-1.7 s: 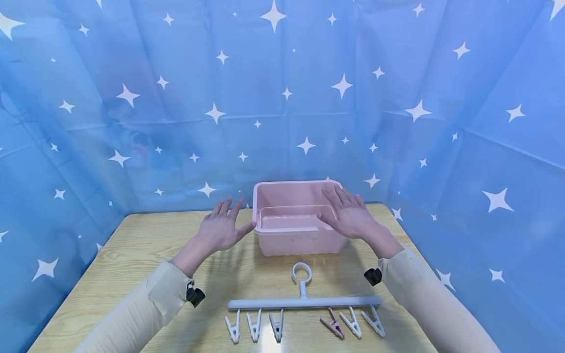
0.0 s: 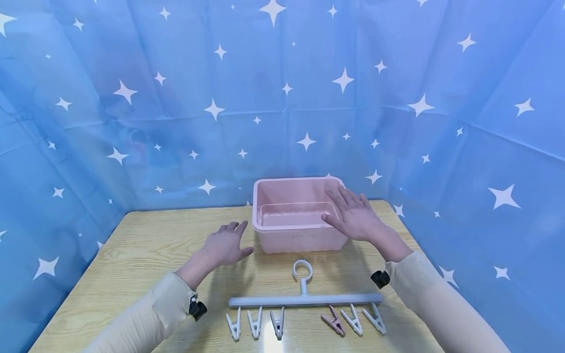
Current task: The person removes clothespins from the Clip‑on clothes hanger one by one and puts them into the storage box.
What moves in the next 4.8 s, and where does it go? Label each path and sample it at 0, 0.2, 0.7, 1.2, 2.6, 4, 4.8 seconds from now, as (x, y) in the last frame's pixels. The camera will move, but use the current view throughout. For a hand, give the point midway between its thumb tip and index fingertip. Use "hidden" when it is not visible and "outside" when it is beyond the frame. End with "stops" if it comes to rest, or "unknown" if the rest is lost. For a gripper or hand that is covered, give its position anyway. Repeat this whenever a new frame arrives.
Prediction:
left hand: (256, 235) (257, 237) (259, 244) (264, 255) (283, 281) (284, 304) (284, 302)

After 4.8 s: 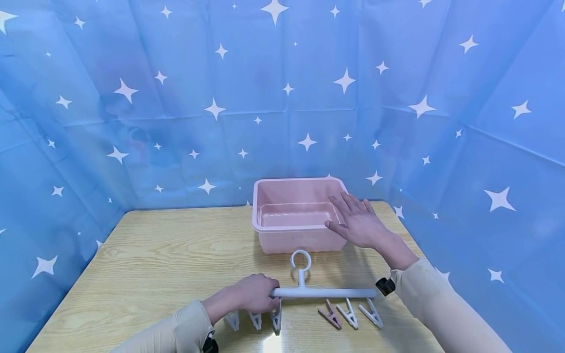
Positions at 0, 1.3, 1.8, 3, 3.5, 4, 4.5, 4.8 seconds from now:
white clip-on clothes hanger: (302, 293) (299, 275) (295, 264) (278, 240) (274, 234) (269, 230) (267, 226) (264, 224)
white clothespin: (373, 315) (372, 294) (370, 281) (349, 245) (345, 237) (337, 230) (335, 223) (334, 220)
white clothespin: (349, 315) (350, 294) (344, 282) (328, 249) (323, 242) (316, 234) (314, 230) (312, 227)
left hand: (283, 302) (282, 281) (279, 272) (262, 254) (258, 248) (255, 244) (254, 241) (253, 239)

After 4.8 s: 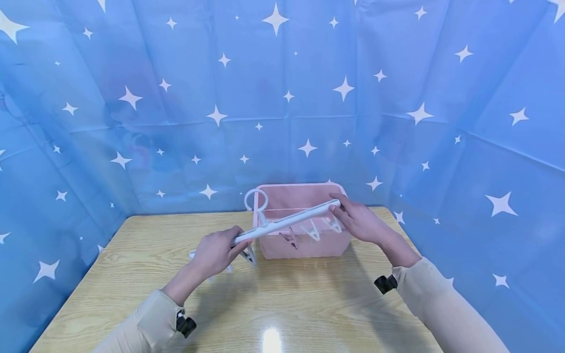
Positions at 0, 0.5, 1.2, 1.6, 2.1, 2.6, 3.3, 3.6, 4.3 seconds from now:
white clothespin: (334, 225) (330, 219) (328, 215) (334, 215) (334, 215) (336, 208) (335, 203) stops
white clothespin: (313, 231) (310, 227) (308, 223) (308, 223) (309, 223) (309, 221) (306, 217) stops

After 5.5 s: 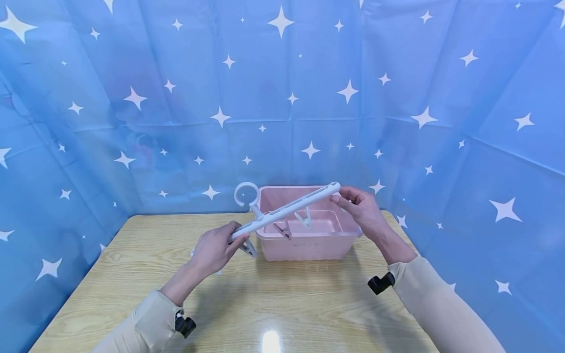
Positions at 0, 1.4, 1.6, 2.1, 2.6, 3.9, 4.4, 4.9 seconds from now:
white clothespin: (337, 200) (338, 201) (338, 202) (337, 204) (335, 205) (334, 208) (333, 208) (317, 224)

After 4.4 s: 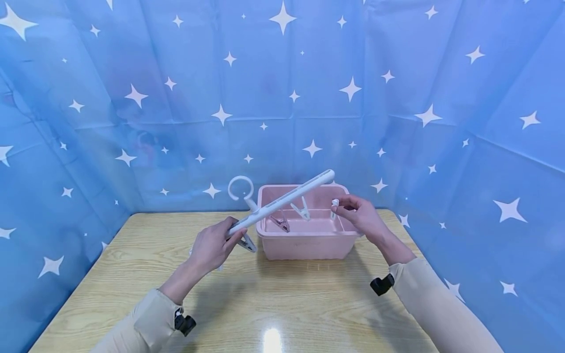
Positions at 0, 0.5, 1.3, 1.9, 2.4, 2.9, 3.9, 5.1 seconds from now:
white clothespin: (335, 208) (318, 225) stops
right hand: (340, 205) (339, 205) (333, 204) (329, 204) (326, 203) (324, 202) (318, 202) (312, 202)

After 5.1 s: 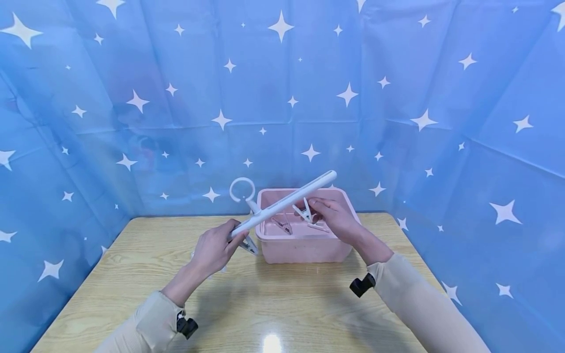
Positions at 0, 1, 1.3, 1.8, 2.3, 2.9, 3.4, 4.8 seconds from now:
white clothespin: (305, 214) (308, 217) (308, 216) (309, 210) (310, 206) (309, 201) stops

